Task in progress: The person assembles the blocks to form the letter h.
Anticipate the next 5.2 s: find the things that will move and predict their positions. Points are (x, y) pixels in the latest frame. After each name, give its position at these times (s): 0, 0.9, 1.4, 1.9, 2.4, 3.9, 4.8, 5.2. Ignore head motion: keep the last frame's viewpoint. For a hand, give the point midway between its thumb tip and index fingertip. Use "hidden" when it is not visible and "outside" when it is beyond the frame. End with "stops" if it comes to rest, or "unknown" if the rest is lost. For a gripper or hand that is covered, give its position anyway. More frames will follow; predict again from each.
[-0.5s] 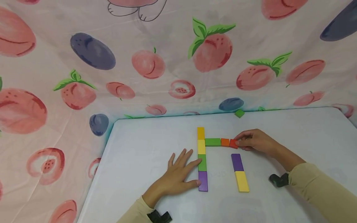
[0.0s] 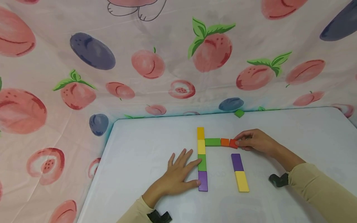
right hand: (235, 142) (235, 141) (235, 142) (235, 142) (235, 142) (235, 142) (242, 115) (242, 112)

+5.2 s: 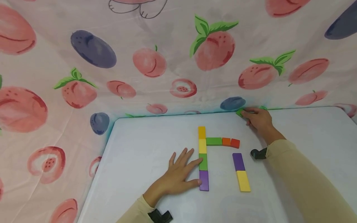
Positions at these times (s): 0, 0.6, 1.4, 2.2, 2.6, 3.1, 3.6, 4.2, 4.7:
small green square block: (240, 113) (240, 114) (244, 125) (239, 147) (238, 149) (237, 152) (239, 153) (237, 153) (236, 154)
right hand: (244, 111) (242, 114) (243, 123) (240, 144) (239, 147) (239, 151) stops

